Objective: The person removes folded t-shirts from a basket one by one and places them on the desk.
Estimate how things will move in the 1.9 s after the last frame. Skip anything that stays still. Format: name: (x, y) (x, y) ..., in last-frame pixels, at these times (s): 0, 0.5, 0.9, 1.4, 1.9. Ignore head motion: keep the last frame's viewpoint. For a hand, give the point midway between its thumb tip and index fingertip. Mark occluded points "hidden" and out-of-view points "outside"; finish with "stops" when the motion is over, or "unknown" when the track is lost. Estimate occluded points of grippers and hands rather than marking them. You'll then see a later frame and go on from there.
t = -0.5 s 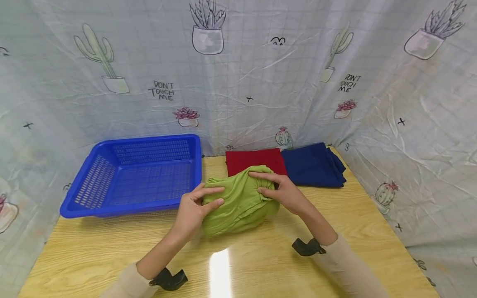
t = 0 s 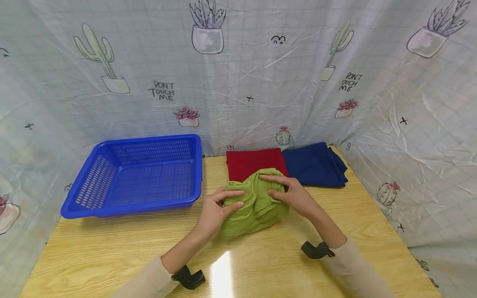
green folded t-shirt: (255, 204) (284, 203) (308, 207) (329, 207) (328, 201)
left hand: (242, 198) (274, 197) (289, 198) (305, 196) (303, 190)
right hand: (262, 185) (291, 181) (319, 185) (337, 190) (336, 184)

